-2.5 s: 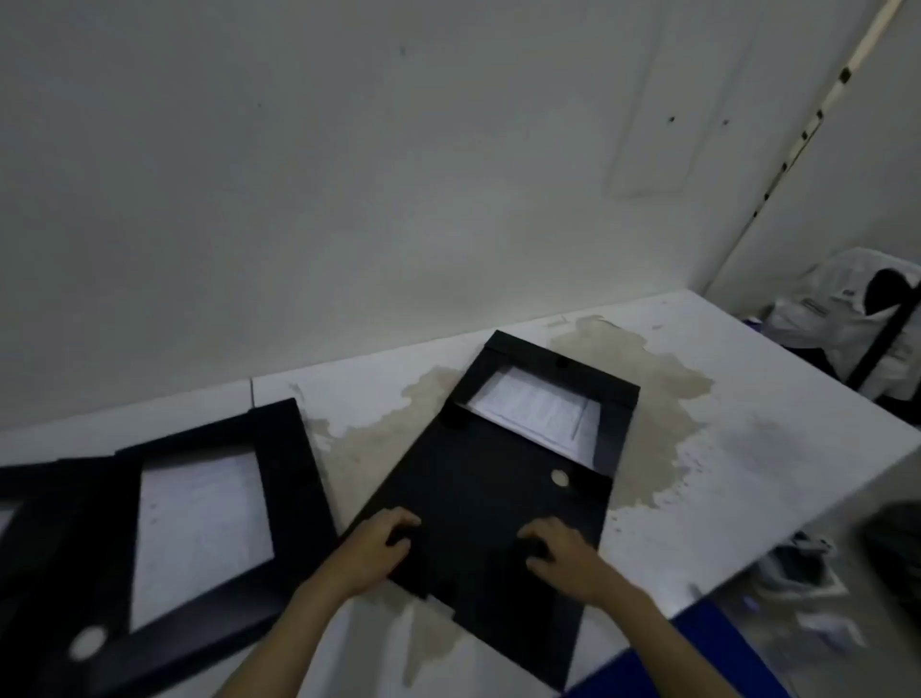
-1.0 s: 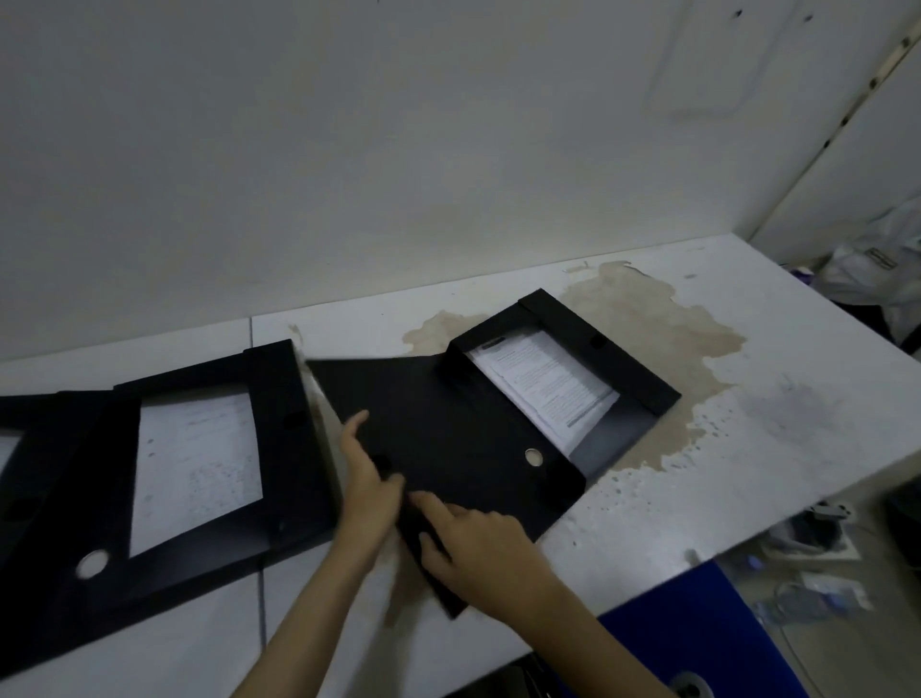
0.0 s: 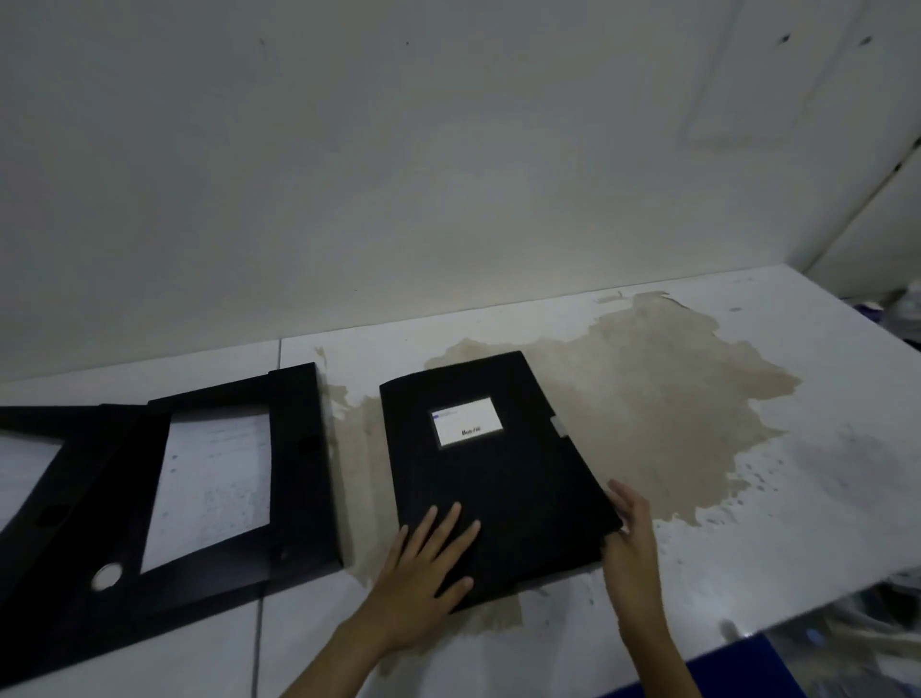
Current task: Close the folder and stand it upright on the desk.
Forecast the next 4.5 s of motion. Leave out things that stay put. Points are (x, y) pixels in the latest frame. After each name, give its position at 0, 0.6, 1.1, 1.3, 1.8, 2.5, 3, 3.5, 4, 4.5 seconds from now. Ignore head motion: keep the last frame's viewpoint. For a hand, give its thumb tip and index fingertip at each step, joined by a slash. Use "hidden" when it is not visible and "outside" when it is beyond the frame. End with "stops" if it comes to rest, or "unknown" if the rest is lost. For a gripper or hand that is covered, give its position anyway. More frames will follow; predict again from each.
black box folder with white label: (492, 475) (486, 480) (468, 493) (416, 433) outside outside outside outside outside outside
left hand: (472, 572)/(475, 517) (468, 559)/(455, 503) (407, 503)/(376, 465) (314, 459)/(285, 427) outside unknown
right hand: (605, 522)/(608, 479) (526, 495)/(535, 475) (532, 493)/(563, 472) (479, 440)/(506, 416) outside outside outside outside outside outside

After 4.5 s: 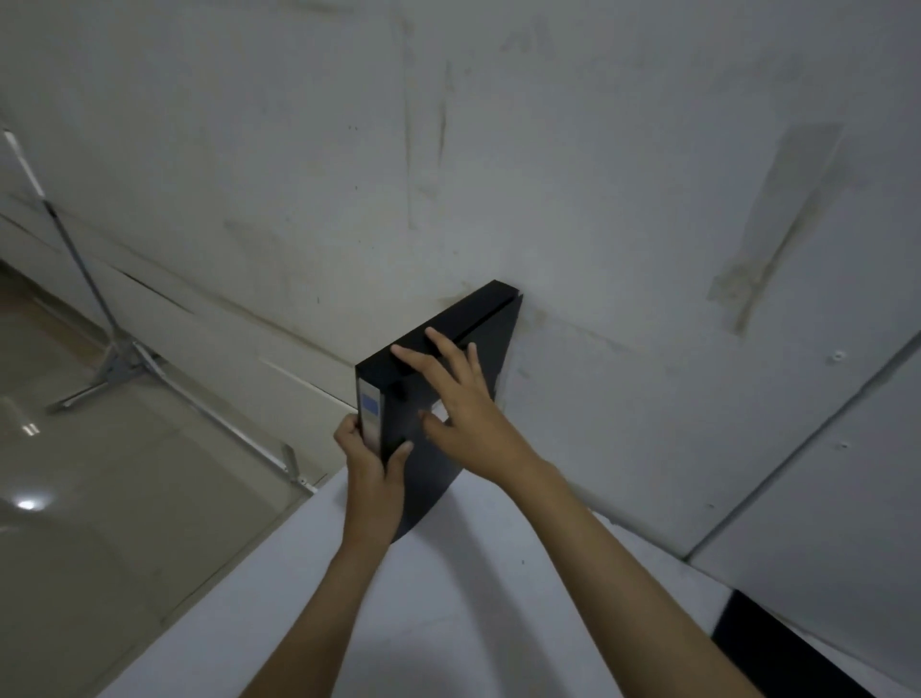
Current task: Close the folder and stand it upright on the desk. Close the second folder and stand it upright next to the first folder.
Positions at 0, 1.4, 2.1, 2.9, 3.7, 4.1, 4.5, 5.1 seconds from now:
black box folder with white label: (436, 403) (423, 382) stops
black box folder with white label: (784, 659) (784, 659) outside outside outside outside outside outside
left hand: (407, 444)/(367, 417) outside outside outside outside outside outside outside
right hand: (427, 409)/(399, 346) outside outside outside outside outside outside outside

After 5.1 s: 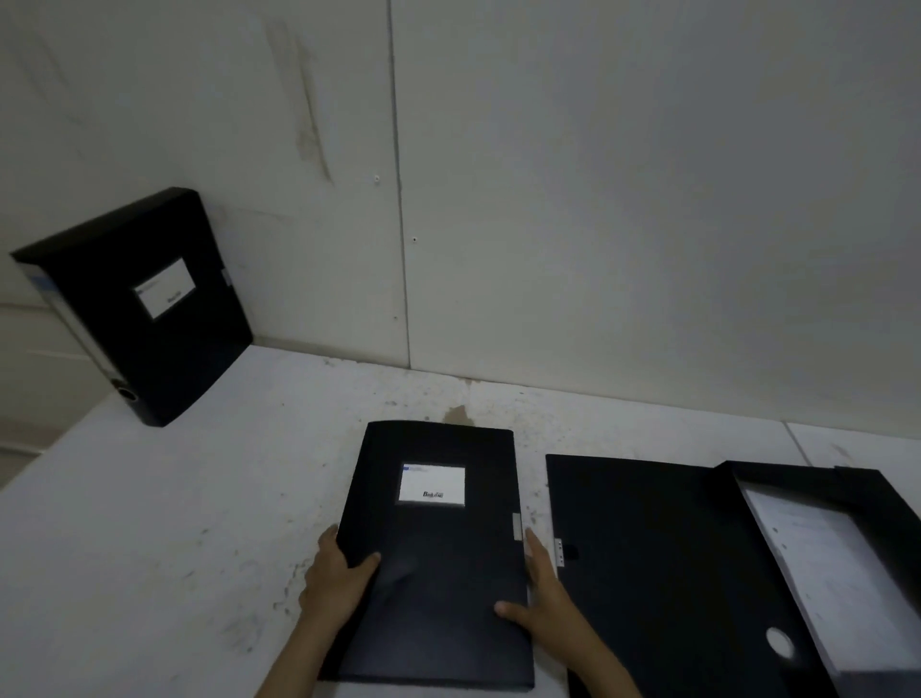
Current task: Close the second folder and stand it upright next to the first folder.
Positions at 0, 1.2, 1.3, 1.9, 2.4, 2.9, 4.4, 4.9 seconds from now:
black box folder with white label: (436, 554) (235, 418) (230, 409) (246, 346) (234, 329) (241, 327) stops
left hand: (382, 555)/(341, 527) (114, 450)/(71, 433) (119, 444)/(74, 433) (173, 365)/(78, 354) (174, 341)/(97, 330) (182, 341)/(96, 331) (227, 339)/(198, 332) (468, 487)/(476, 484)
right hand: (485, 613)/(518, 528) (198, 376)/(248, 328) (152, 361)/(211, 291) (107, 327)/(111, 264) (112, 301)/(110, 267) (110, 287)/(110, 265) (332, 389)/(349, 342) (580, 540)/(586, 499)

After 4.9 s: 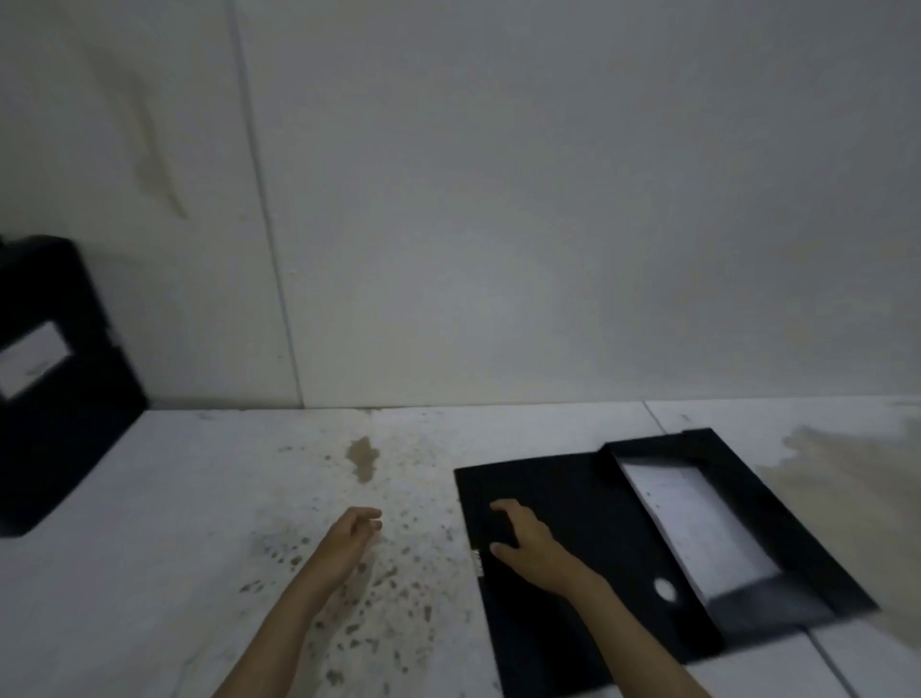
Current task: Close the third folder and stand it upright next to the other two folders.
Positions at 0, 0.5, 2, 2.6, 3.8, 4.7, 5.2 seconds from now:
black box folder with white label: (648, 554) (652, 562) (502, 571) (516, 568) (343, 583) outside outside
left hand: (374, 520)/(383, 515) (506, 615)/(492, 572) (389, 525)/(391, 507) (473, 642)/(461, 587) (271, 582)/(259, 593) outside outside
right hand: (489, 545)/(490, 504) (590, 629)/(598, 576) (437, 595)/(420, 575) (599, 579)/(593, 556) (419, 566)/(441, 543) (93, 494)/(165, 440) outside/(4, 379)

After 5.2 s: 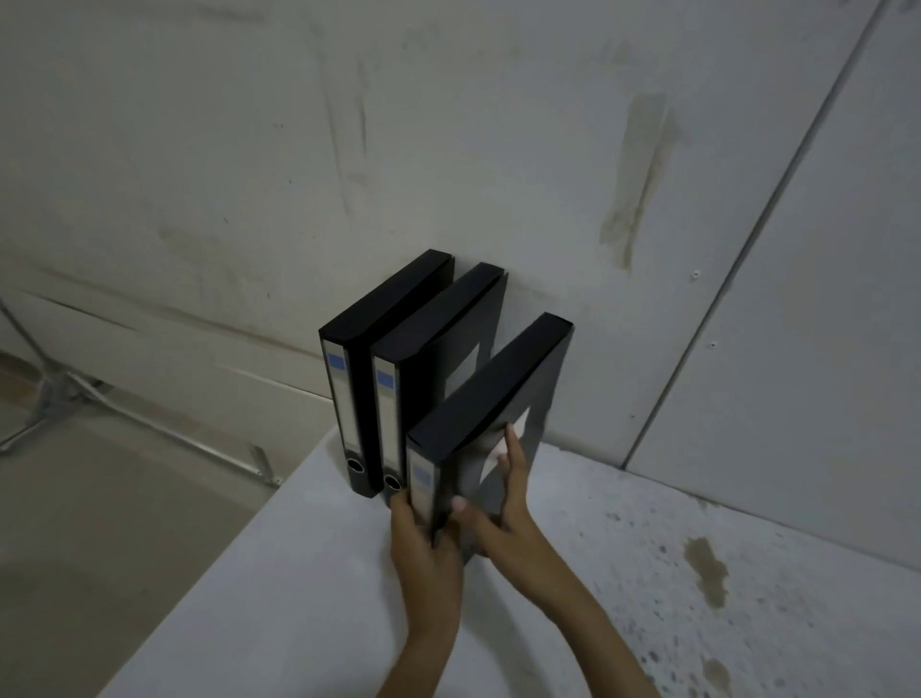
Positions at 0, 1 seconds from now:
black box folder with white label: (489, 439) (456, 372)
left hand: (453, 504)/(430, 475) (452, 438)/(377, 417)
right hand: (458, 500)/(507, 426) (405, 397)/(426, 323)

